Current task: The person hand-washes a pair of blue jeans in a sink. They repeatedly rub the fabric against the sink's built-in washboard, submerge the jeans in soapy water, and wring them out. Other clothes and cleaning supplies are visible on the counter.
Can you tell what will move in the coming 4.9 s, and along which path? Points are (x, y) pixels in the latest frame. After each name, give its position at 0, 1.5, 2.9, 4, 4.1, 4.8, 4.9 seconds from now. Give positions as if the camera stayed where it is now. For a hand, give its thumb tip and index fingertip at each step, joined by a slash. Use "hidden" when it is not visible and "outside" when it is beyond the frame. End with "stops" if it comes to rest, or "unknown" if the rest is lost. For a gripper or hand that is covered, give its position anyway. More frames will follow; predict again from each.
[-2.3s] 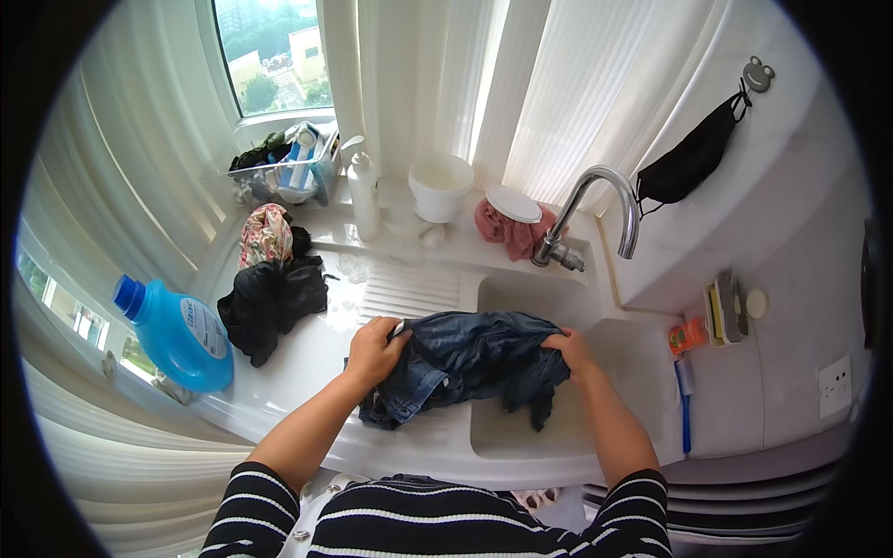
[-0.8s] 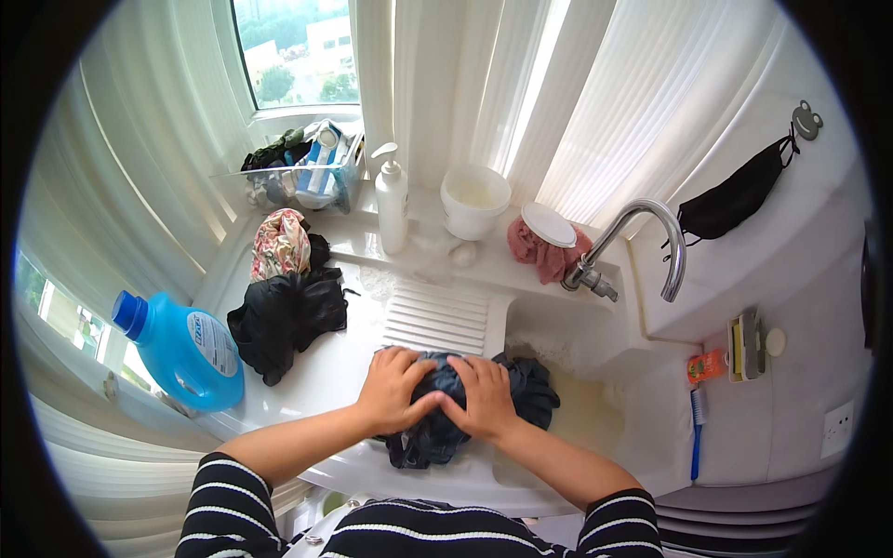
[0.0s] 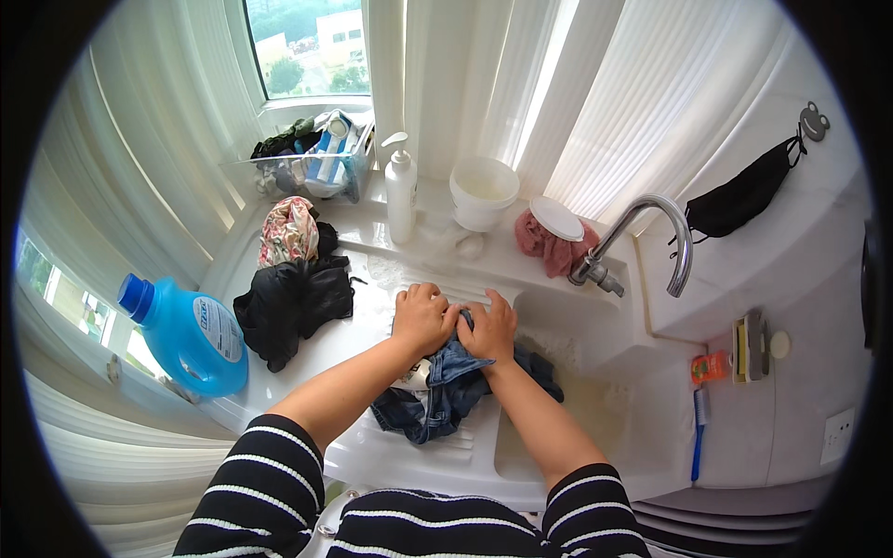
blue jeans: (452, 377) (449, 375) (458, 383) (462, 384) (455, 384) (460, 358) (462, 357)
left hand: (456, 314)/(444, 306) (457, 306)/(445, 303) (457, 387)/(454, 364) (462, 396)/(457, 360) (450, 378)/(438, 355) (452, 407)/(418, 344) (449, 406)/(417, 349)
right hand: (458, 323)/(472, 303) (454, 318)/(463, 313) (455, 398)/(467, 368) (459, 410)/(468, 376) (450, 394)/(455, 367) (474, 383)/(499, 356) (478, 376)/(502, 357)

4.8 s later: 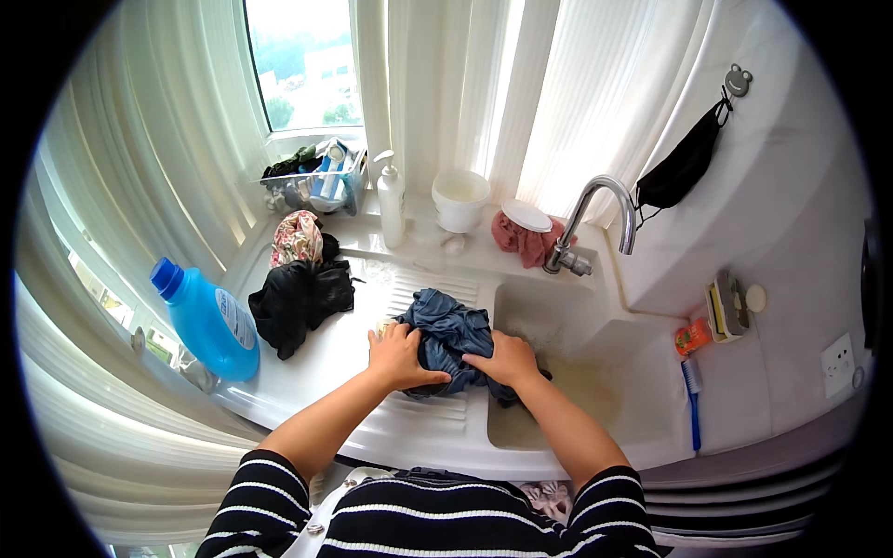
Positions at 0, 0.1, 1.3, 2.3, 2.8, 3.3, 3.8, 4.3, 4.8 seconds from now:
blue jeans: (451, 339) (452, 336) (440, 346) (433, 361) (438, 375) (439, 380) (443, 373) stops
left hand: (446, 383)/(413, 330) (444, 383)/(412, 334) (437, 284)/(420, 285) (439, 306)/(425, 311) (436, 332)/(421, 335) (434, 344)/(425, 348) (436, 357)/(426, 356) (439, 376)/(432, 368) (439, 372)/(435, 352)
right hand: (465, 361)/(487, 338) (468, 352)/(489, 336) (458, 281)/(477, 286) (436, 319)/(447, 315) (432, 344)/(444, 337) (436, 355)/(441, 349) (441, 363)/(445, 357) (440, 384)/(440, 365) (436, 385)/(445, 353)

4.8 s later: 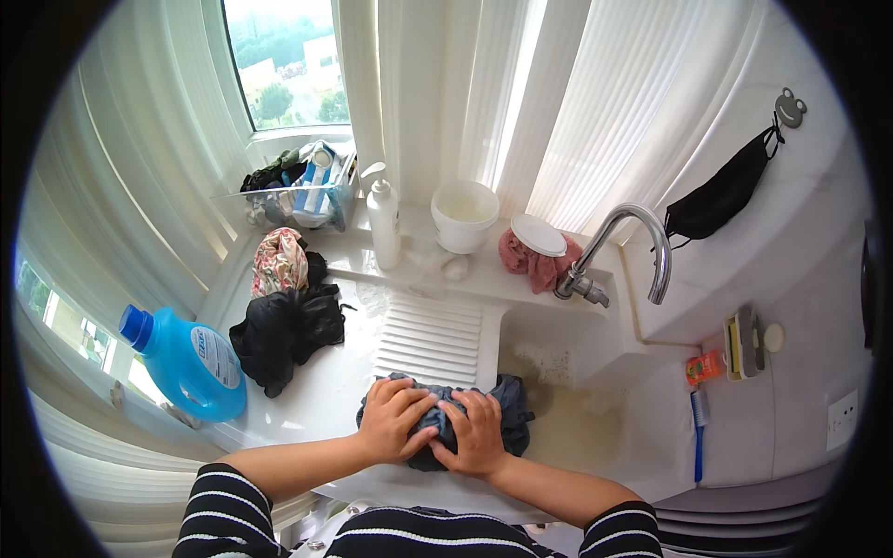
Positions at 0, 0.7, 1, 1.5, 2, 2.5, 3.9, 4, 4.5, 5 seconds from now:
blue jeans: (444, 416) (436, 407) (441, 384) (447, 367) (455, 386) (447, 380) (434, 401) stops
left hand: (436, 418)/(433, 396) (429, 377)/(420, 371) (440, 371)/(397, 330) (374, 391)/(361, 365) (402, 406)/(358, 366) (396, 338)/(406, 344) (427, 315)/(415, 317) (427, 334)/(417, 328) (436, 337)/(418, 319) (438, 321)/(414, 306)
right hand: (433, 431)/(444, 398) (427, 389)/(440, 371) (448, 349)/(469, 326) (529, 332)/(534, 318) (498, 366)/(505, 354) (487, 337)/(494, 335) (433, 342)/(448, 323) (431, 363)/(448, 333) (431, 355)/(445, 337) (436, 328)/(454, 305)

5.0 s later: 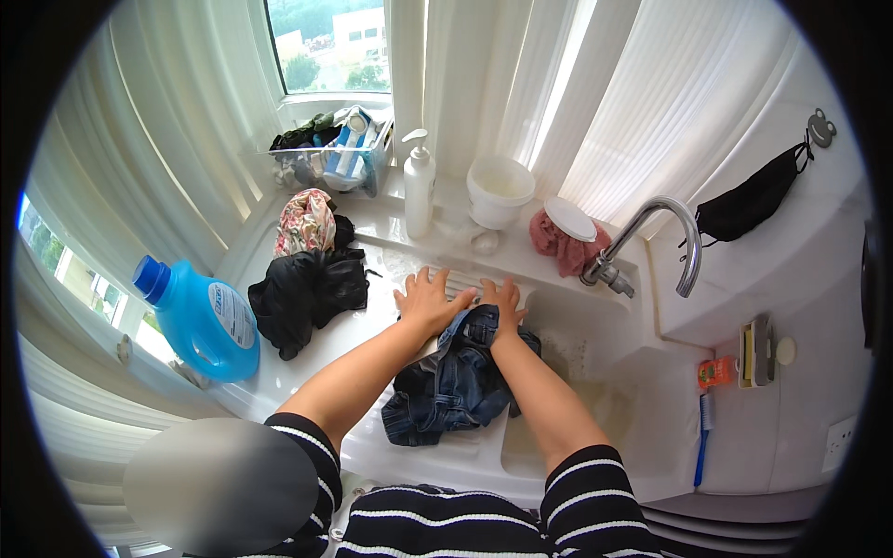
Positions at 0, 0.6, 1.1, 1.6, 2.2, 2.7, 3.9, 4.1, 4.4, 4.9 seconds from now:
blue jeans: (455, 379) (454, 371) (457, 371) (453, 363) (459, 370) (458, 360) (579, 411) (562, 405) (550, 400) (643, 385)
left hand: (466, 299)/(443, 283) (463, 318)/(448, 311) (462, 300)/(447, 293) (463, 301)/(452, 297) (473, 294)/(458, 284) (462, 300)/(452, 299) (553, 392)/(564, 368) (533, 398)/(543, 375) (518, 420)/(531, 388) (602, 418)/(603, 357)
right hand: (463, 306)/(481, 285) (451, 349)/(467, 321) (468, 320)/(489, 299) (460, 336)/(476, 315) (474, 312)/(488, 300) (466, 334)/(474, 325) (621, 404)/(623, 408) (603, 413)/(615, 407) (557, 413)/(578, 394) (695, 406)/(702, 366)

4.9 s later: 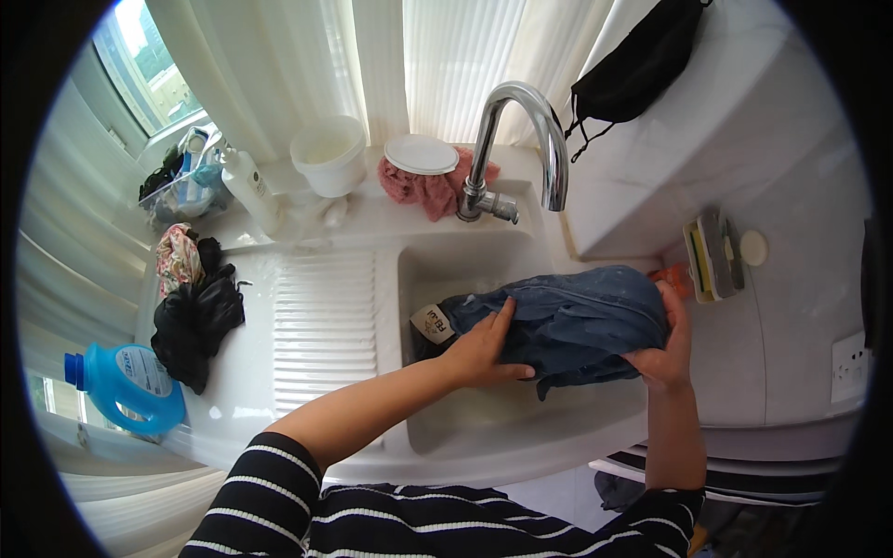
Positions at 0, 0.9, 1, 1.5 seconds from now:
blue jeans: (558, 326) (479, 360) (479, 364) (462, 356)
left hand: (525, 370)/(509, 297) (459, 345)/(441, 327) (462, 354)/(446, 330) (468, 430)/(465, 414)
right hand: (629, 350)/(631, 291) (500, 326)/(522, 312) (480, 339)/(503, 320) (443, 329)/(441, 294)

